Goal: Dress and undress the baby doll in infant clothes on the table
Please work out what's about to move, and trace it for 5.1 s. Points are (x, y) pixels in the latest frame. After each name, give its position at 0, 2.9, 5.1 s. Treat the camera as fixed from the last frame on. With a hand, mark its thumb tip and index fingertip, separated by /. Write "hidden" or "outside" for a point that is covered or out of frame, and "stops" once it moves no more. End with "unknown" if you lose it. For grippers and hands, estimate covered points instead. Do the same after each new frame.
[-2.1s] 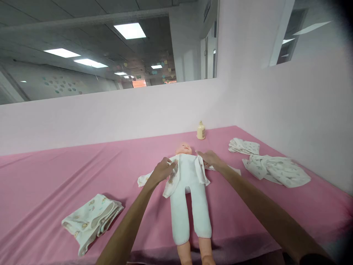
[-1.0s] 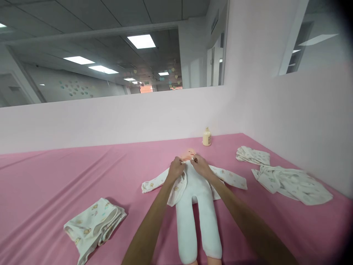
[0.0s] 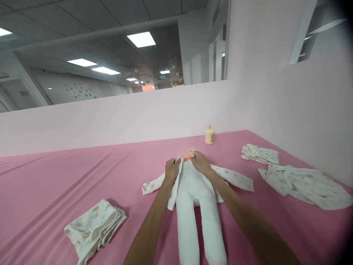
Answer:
left hand: (180, 158)/(177, 166) (183, 162)/(186, 162) (186, 163)/(188, 164)
right hand: (194, 158)/(196, 159) (198, 161)/(204, 166) (194, 162)/(197, 164)

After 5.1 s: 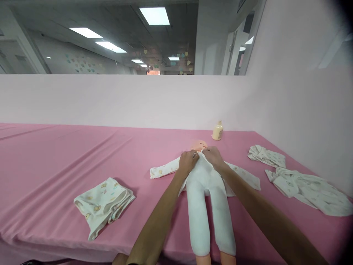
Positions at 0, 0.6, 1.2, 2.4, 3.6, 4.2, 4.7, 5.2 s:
left hand: (197, 154)/(197, 155) (195, 155)/(197, 156) (196, 155)/(197, 160) (198, 154)/(198, 160) (196, 154)/(194, 159) (197, 154)/(197, 159) (197, 154)/(197, 159) (195, 161)/(193, 163)
right hand: (205, 154)/(209, 155) (211, 159)/(215, 158) (204, 155)/(211, 158) (200, 155)/(196, 155) (204, 162)/(195, 158) (205, 161)/(197, 155) (203, 161)/(197, 156) (212, 164)/(212, 165)

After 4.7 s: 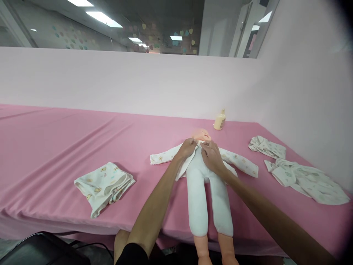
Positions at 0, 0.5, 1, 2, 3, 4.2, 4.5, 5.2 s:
left hand: (198, 142)/(197, 147) (196, 149)/(193, 151) (192, 151)/(192, 153) (201, 149)/(200, 156) (200, 152)/(200, 154) (202, 148)/(205, 148) (199, 149)/(203, 150) (194, 147)/(193, 147)
right hand: (204, 149)/(198, 145) (212, 153)/(213, 154) (212, 150)/(211, 157) (214, 153)/(211, 159) (212, 154)/(209, 158) (214, 154)/(209, 159) (215, 155)/(210, 159) (216, 155)/(211, 160)

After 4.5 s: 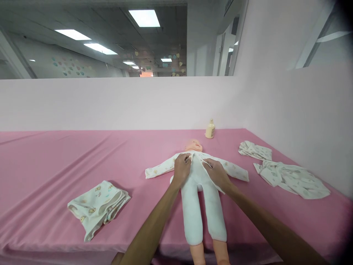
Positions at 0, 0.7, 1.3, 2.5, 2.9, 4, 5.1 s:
left hand: (190, 158)/(194, 160) (186, 158)/(185, 157) (180, 159)/(184, 159) (194, 161)/(194, 166) (194, 160)/(195, 165) (192, 160)/(190, 164) (194, 159)/(193, 164)
right hand: (204, 162)/(201, 167) (205, 163)/(202, 168) (205, 163)/(201, 168) (199, 165)/(194, 159) (198, 167)/(192, 158) (199, 172)/(188, 162) (199, 173)/(195, 161)

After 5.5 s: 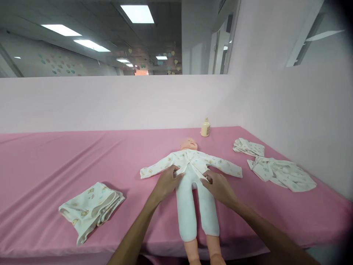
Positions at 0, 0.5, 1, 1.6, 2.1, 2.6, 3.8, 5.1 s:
left hand: (184, 172)/(180, 175) (183, 169)/(182, 175) (187, 170)/(187, 174) (190, 174)/(193, 177) (189, 175)/(192, 181) (189, 173)/(189, 182) (189, 172)/(187, 179) (186, 192)/(188, 186)
right hand: (204, 179)/(204, 181) (202, 173)/(200, 177) (202, 173)/(199, 177) (197, 173)/(192, 179) (196, 181)/(190, 170) (195, 184)/(189, 171) (197, 185)/(189, 171) (218, 188)/(215, 192)

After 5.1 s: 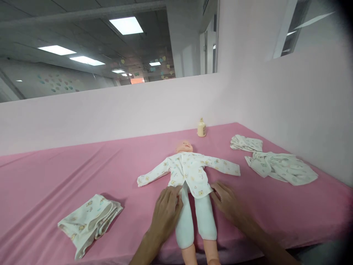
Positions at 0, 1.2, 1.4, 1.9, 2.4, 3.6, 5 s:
left hand: (179, 197)/(182, 191) (166, 186)/(166, 190) (172, 194)/(170, 186) (166, 183)/(165, 192) stops
right hand: (213, 189)/(211, 194) (210, 175)/(216, 181) (214, 175)/(215, 179) (212, 177)/(214, 181) (212, 178)/(210, 178) (214, 179)/(210, 177) (216, 182)/(214, 183)

